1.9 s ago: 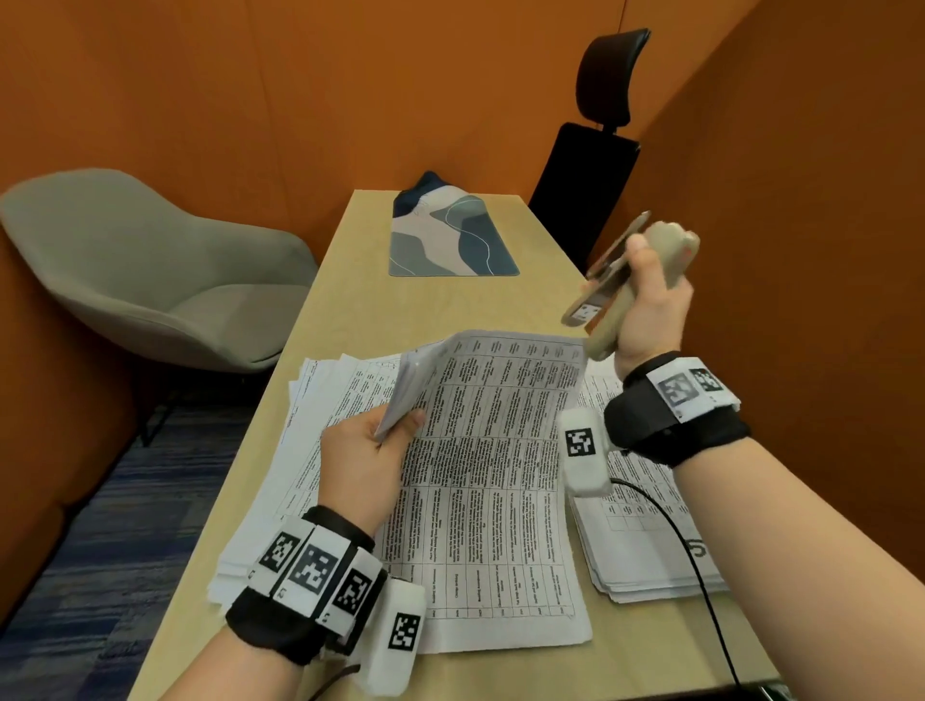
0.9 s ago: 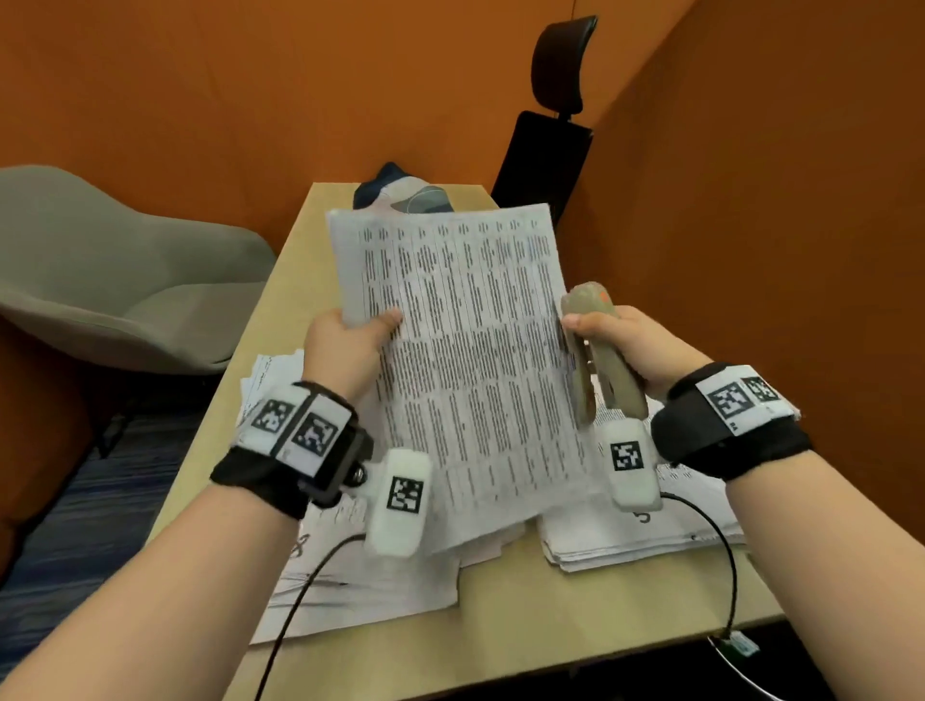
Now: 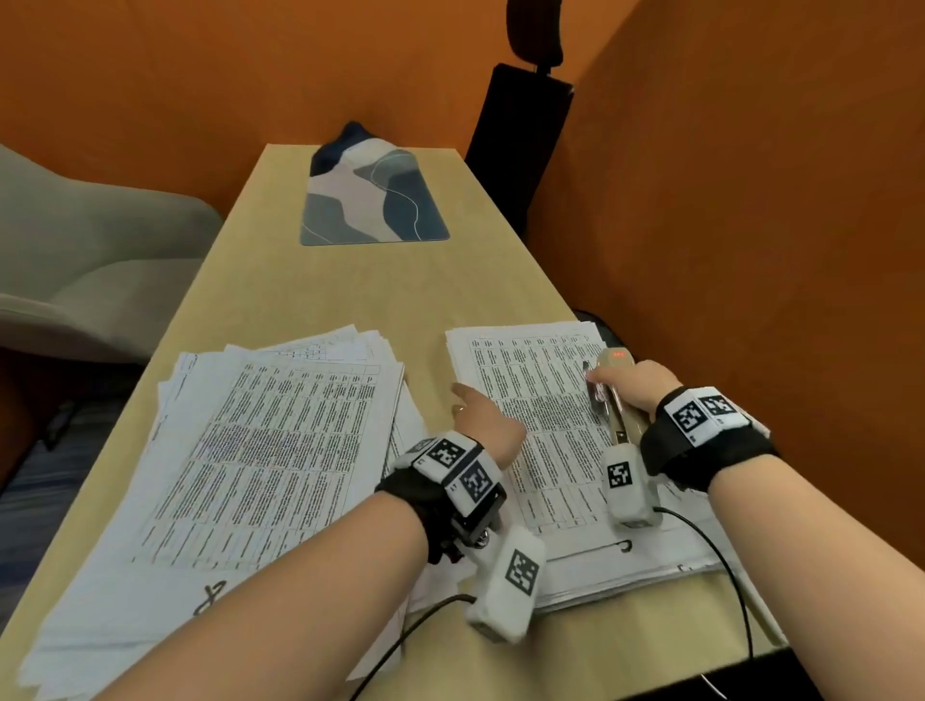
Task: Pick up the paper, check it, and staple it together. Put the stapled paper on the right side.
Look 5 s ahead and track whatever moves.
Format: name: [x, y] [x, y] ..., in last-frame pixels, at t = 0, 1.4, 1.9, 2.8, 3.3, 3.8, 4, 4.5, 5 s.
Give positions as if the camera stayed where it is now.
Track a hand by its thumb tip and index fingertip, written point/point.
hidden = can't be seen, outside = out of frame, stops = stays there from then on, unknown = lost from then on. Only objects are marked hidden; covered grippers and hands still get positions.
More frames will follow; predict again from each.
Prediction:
beige stapler: [614, 393] [584, 406] [584, 406] [549, 398] [530, 394] [361, 438] [353, 453] [335, 458] [308, 496]
set of printed sheets marked 8: [260, 470] [288, 473] [276, 451] [427, 520] [437, 534] [409, 560] [391, 569] [385, 572] [386, 580]
left hand: [514, 430]/[451, 382] [231, 354]/[221, 346] [187, 328]/[189, 320] [314, 422]/[309, 424] [328, 451]/[307, 433] [320, 449]/[297, 442] [315, 461]/[305, 468] [316, 476]/[320, 482] [314, 494]/[314, 498]
right hand: [585, 370]/[618, 381] [366, 367]/[394, 328] [348, 366]/[354, 336] [421, 373]/[421, 351] [529, 399]/[542, 386] [350, 478]/[373, 426] [334, 492]/[369, 453] [303, 483]/[353, 455] [288, 498]/[328, 446]

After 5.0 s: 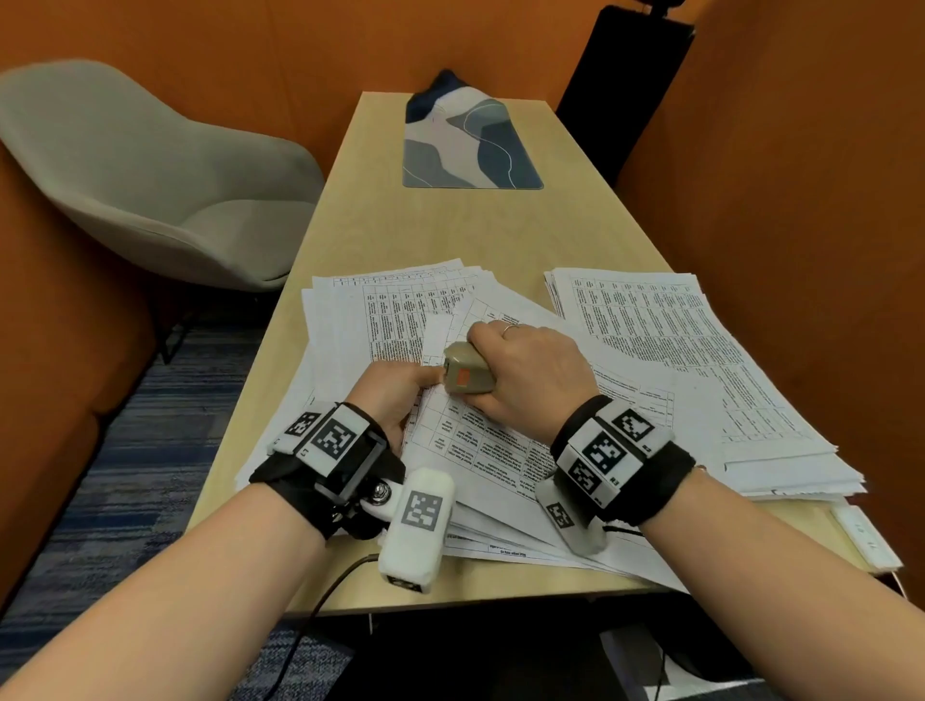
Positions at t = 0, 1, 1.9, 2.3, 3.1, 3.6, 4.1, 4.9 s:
beige stapler: [468, 370] [527, 395] [608, 327] [650, 334] stops
set of printed sheets marked 8: [520, 451] [551, 470] [565, 451] [539, 462] [529, 468] [530, 468] [526, 466] [557, 455]
left hand: [452, 383]/[452, 386] [468, 400]/[479, 383] [452, 397]/[463, 386] [455, 394]/[463, 383] [460, 391]/[461, 394] [461, 399]/[456, 401] [469, 400]/[455, 370] [451, 400]/[461, 385]
right hand: [443, 375]/[470, 341] [473, 392]/[486, 390] [611, 323]/[606, 318] [468, 393]/[472, 382] [462, 385]/[461, 386] [464, 396]/[478, 401] [473, 401]/[470, 401] [545, 391]/[541, 395]

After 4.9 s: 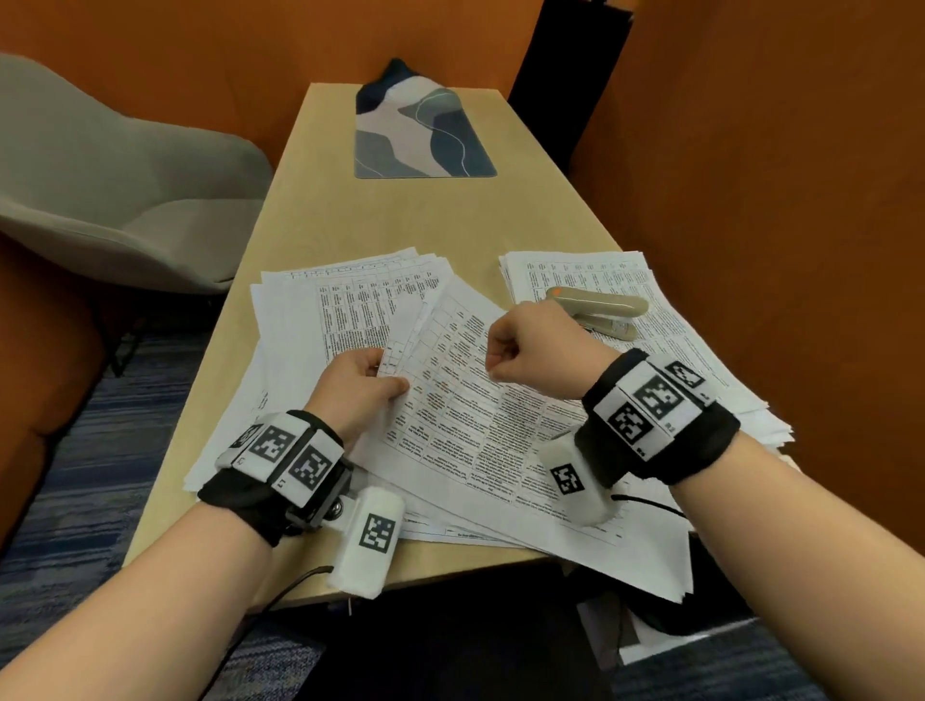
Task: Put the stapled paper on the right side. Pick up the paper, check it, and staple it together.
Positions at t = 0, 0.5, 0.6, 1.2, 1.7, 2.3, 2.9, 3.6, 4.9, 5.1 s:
set of printed sheets marked 8: [513, 431] [500, 427] [488, 423] [516, 415] [488, 395] [456, 376] [415, 182] [390, 208] [405, 250] [412, 241]
left hand: [406, 385]/[416, 370] [413, 381]/[407, 377] [404, 377]/[395, 378] [435, 378]/[424, 372] [390, 353]/[388, 325] [389, 299]/[381, 305] [322, 268]/[316, 267] [295, 217]/[285, 194] [359, 274]/[334, 250] [361, 276]/[344, 274]
right hand: [496, 368]/[492, 373] [867, 505]/[877, 505] [835, 525]/[852, 520] [844, 371]/[822, 385] [489, 299]/[489, 290] [415, 278]/[410, 270] [473, 259]/[475, 241] [458, 248]/[459, 229] [460, 265]/[464, 244] [470, 210]/[552, 123]

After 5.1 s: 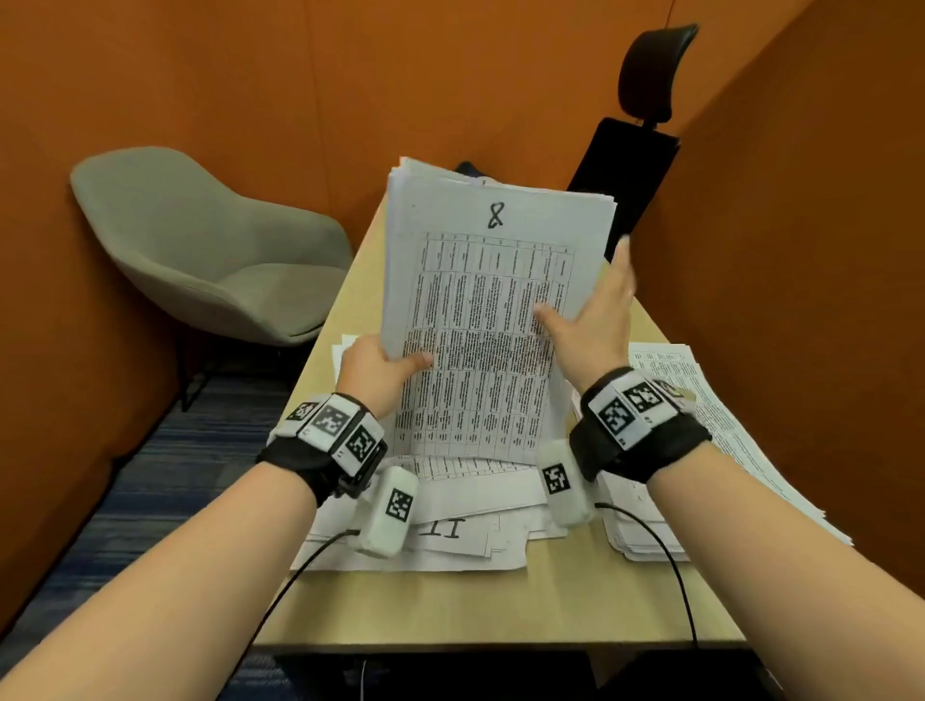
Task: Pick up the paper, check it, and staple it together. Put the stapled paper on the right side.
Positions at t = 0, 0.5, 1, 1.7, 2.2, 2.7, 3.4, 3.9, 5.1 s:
set of printed sheets marked 8: [484, 325] [490, 368] [473, 283] [481, 327] [501, 452] [467, 393] [457, 360] [459, 360] [515, 458]
left hand: [437, 351]/[421, 347] [434, 311]/[422, 287] [407, 290]/[403, 275] [422, 283]/[413, 268] [476, 340]/[421, 261] [402, 304]/[407, 301] [365, 318]/[345, 292] [379, 318]/[349, 295] [471, 315]/[462, 327]
right hand: [537, 304]/[612, 241] [505, 275]/[492, 290] [556, 311]/[546, 289] [553, 293]/[549, 269] [550, 387]/[540, 368] [568, 373]/[587, 377] [548, 355]/[557, 328] [550, 342]/[555, 316] [576, 407]/[562, 392]

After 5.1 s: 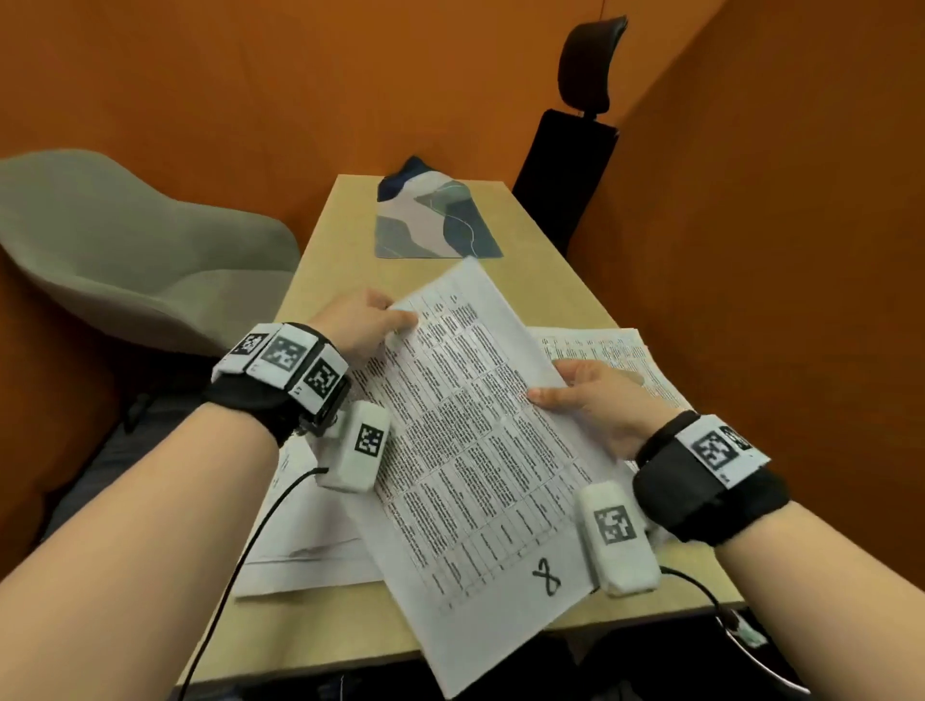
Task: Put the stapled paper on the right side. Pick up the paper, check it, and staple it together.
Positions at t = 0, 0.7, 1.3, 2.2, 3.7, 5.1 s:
beige stapler: hidden [570, 369] [549, 319] [548, 314] [642, 370] [608, 383]
set of printed sheets marked 8: [470, 455] [507, 504] [511, 508] [512, 507] [584, 403] [614, 364]
unnumbered set of printed sheets: [303, 499] [303, 499] [303, 499] [303, 499] [303, 499] [412, 425]
left hand: [416, 313]/[408, 326] [475, 371]/[469, 367] [480, 369]/[476, 380] [489, 368]/[487, 375] [567, 398]/[554, 398] [365, 358]/[362, 338]
right hand: [526, 399]/[512, 385] [580, 378]/[595, 368] [508, 322]/[522, 309] [518, 304]/[525, 316] [617, 350]/[643, 371] [455, 363]/[476, 357]

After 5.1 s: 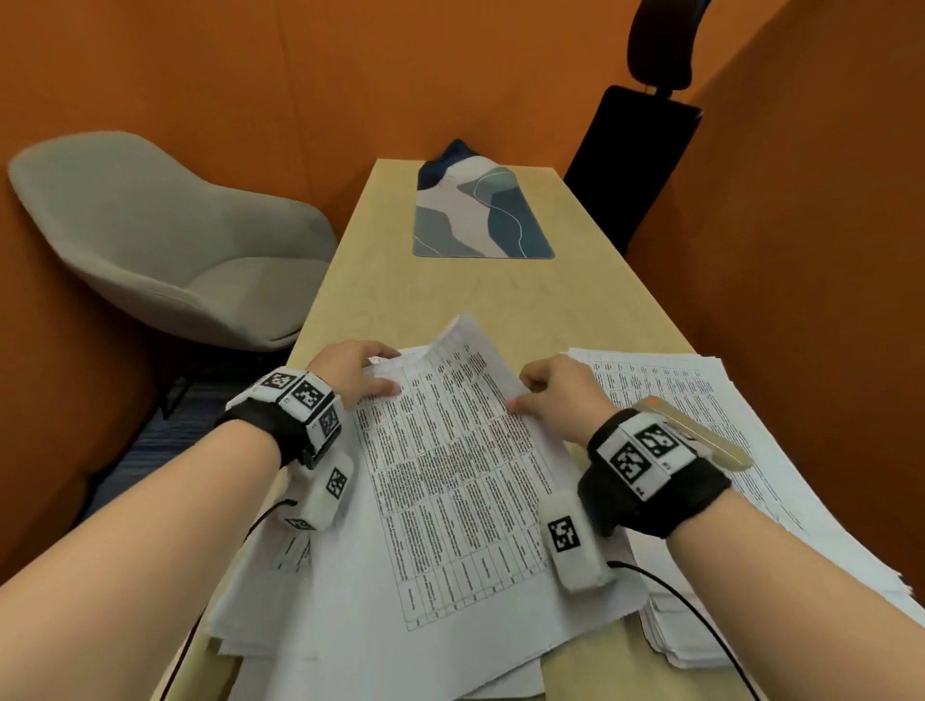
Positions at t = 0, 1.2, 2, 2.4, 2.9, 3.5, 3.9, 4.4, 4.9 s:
beige stapler: [697, 435] [697, 435] [697, 435] [697, 435] hidden hidden hidden [682, 442] [648, 387]
unnumbered set of printed sheets: [455, 491] [604, 693] outside [563, 686] [589, 611] [574, 563] [579, 516] [578, 581] [582, 554]
left hand: [400, 388]/[397, 362] [492, 459]/[497, 465] [453, 494]/[470, 460] [409, 421]/[457, 434] [410, 377]/[432, 387] [463, 420]/[481, 412] [403, 443]/[427, 419] [446, 488]/[447, 495] [453, 471]/[443, 491]
right hand: [507, 403]/[535, 404] [532, 474]/[497, 374] [523, 480]/[527, 487] [545, 461]/[553, 476] [571, 423]/[581, 432] [553, 376]/[592, 272] [671, 416]/[655, 398] [662, 435]/[673, 406] [651, 390]/[657, 374]

